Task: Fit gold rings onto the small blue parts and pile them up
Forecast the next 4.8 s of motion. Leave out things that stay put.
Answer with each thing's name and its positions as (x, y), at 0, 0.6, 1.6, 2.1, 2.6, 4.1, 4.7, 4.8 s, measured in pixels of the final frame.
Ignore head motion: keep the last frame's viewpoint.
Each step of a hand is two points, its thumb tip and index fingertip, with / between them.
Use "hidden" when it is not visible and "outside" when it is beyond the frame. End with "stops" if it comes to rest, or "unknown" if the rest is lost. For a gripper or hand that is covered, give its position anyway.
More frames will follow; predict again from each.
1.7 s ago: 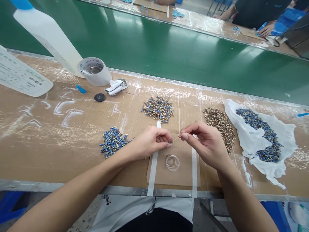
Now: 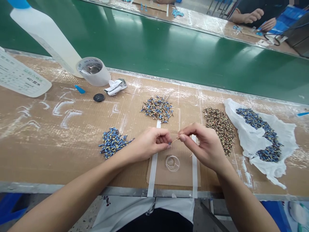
thin wooden glue toothpick: (176, 139) (171, 159) stops
small blue part: (170, 142) (169, 144) (170, 143) (169, 138) (169, 132) (169, 139) (170, 134) (170, 134)
small gold ring: hidden hidden hidden (187, 124) (177, 127) (171, 136) (173, 132) (173, 131)
left hand: (171, 146)/(170, 147) (171, 145)/(171, 146) (172, 145)/(170, 144) (171, 141)/(171, 140) (167, 135)/(165, 139) (169, 140)/(164, 145) (170, 136)/(168, 139) (171, 136)/(170, 138)
right hand: (182, 138)/(182, 139) (182, 163)/(171, 150) (196, 122)/(191, 124) (191, 124)/(187, 125) (178, 130)/(178, 129) (173, 139)/(173, 142) (174, 134)/(173, 134) (173, 133)/(173, 134)

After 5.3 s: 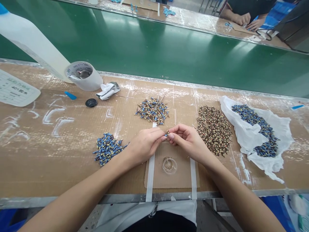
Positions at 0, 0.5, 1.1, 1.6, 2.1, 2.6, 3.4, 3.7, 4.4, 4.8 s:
small blue part: (166, 135) (166, 135) (166, 138) (166, 134) (166, 133) (165, 135) (165, 131) (145, 112) hidden hidden
small gold ring: (168, 133) (168, 133) (167, 136) (168, 132) (168, 131) (166, 133) (167, 129) (147, 111) hidden hidden
small blue part: hidden hidden hidden hidden hidden hidden hidden hidden (104, 135) (111, 135)
left hand: (164, 138)/(161, 145) (164, 138)/(162, 145) (164, 141)/(162, 147) (165, 138)/(162, 146) (166, 137)/(161, 144) (165, 139)/(161, 145) (164, 133)/(159, 143) (147, 112)/(144, 118) (105, 136)/(102, 137) (107, 135)/(107, 137)
right hand: (168, 134)/(168, 135) (168, 134)/(169, 137) (168, 137)/(171, 142) (169, 131)/(170, 137) (169, 132)/(169, 136) (168, 133)/(169, 138) (170, 128)/(169, 135) (168, 133)/(167, 140) (167, 135)/(166, 142) (167, 137)/(166, 143)

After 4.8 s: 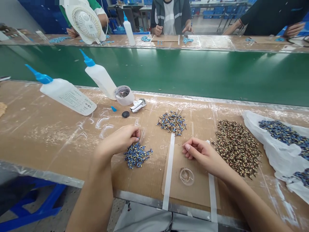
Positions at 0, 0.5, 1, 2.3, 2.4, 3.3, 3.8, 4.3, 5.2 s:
thin wooden glue toothpick: (185, 173) (185, 173) (184, 170) (196, 150) (197, 143) (190, 144) (189, 145) (189, 145) (185, 168)
small blue part: (139, 139) (173, 140) (179, 142) (185, 148) stops
left hand: (136, 139)/(136, 140) (171, 140)/(175, 141) (178, 145)/(181, 146) (186, 150)/(188, 149) (186, 150)/(188, 149) (187, 151)/(188, 151) (187, 151)/(188, 151) (187, 151)/(187, 152) (186, 149)/(185, 150)
right hand: (185, 145)/(184, 151) (188, 169)/(187, 168) (186, 171)/(185, 171) (199, 145)/(199, 146) (202, 139)/(202, 139) (194, 142)/(194, 142) (193, 145)/(194, 145) (192, 146)/(193, 147) (220, 131)/(215, 130)

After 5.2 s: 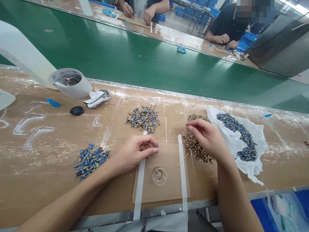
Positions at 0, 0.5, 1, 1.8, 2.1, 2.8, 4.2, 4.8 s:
small gold ring: hidden hidden (188, 123) (198, 120) (187, 124) (166, 139) (159, 146) (159, 142)
left hand: (159, 151)/(158, 151) (159, 151)/(158, 151) (158, 150)/(158, 151) (158, 151)/(157, 151) (159, 151)/(158, 150) (157, 148)/(158, 150) (155, 151)/(152, 157) (155, 146)/(156, 150)
right hand: (190, 128)/(186, 127) (189, 128)/(185, 128) (190, 126)/(189, 128) (200, 122)/(197, 119) (190, 125)/(185, 123) (168, 139)/(166, 139) (160, 151)/(160, 152) (159, 145)/(160, 143)

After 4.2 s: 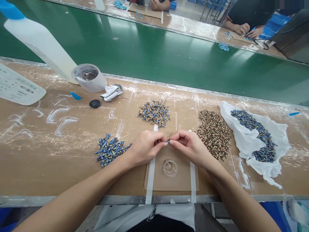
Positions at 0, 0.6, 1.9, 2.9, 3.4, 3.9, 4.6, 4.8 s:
small blue part: (167, 141) (168, 137) (166, 141) (167, 137) (167, 138) (167, 138) (154, 120) (149, 115)
small gold ring: (169, 139) (170, 135) (168, 139) (169, 135) (169, 136) (168, 136) (156, 118) (150, 113)
left hand: (166, 144)/(163, 148) (166, 139)/(166, 143) (164, 145)/(163, 149) (166, 140)/(166, 145) (166, 142)/(165, 148) (167, 141)/(165, 147) (156, 120)/(153, 130) (151, 115)/(147, 124)
right hand: (171, 143)/(170, 145) (170, 138)/(170, 136) (167, 141)/(170, 147) (170, 135)/(170, 141) (170, 135)/(171, 142) (169, 136)/(172, 143) (169, 137)/(165, 139) (167, 139)/(164, 142)

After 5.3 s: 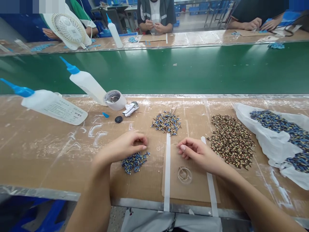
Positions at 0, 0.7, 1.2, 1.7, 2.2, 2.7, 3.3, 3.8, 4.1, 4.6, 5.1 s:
thin wooden glue toothpick: (182, 172) (182, 172) (182, 172) (182, 172) (183, 171) (184, 171) (189, 144) (186, 146) (185, 147) (185, 147) (187, 149)
small blue part: hidden (149, 143) (154, 136) (170, 144) (174, 147) (178, 149) (183, 150) stops
left hand: (145, 146)/(145, 148) (145, 144)/(146, 145) (151, 140)/(153, 142) (169, 146)/(171, 148) (176, 148)/(176, 146) (179, 152)/(182, 150) (186, 156)/(186, 154) stops
right hand: (181, 146)/(178, 150) (181, 147)/(178, 149) (180, 148)/(178, 151) (180, 170)/(181, 168) (182, 170)/(184, 170) (185, 172)/(188, 172) (194, 140)/(196, 139) (189, 143)/(191, 142) (187, 143)/(191, 143) (187, 144)/(191, 145) (192, 147)/(194, 147)

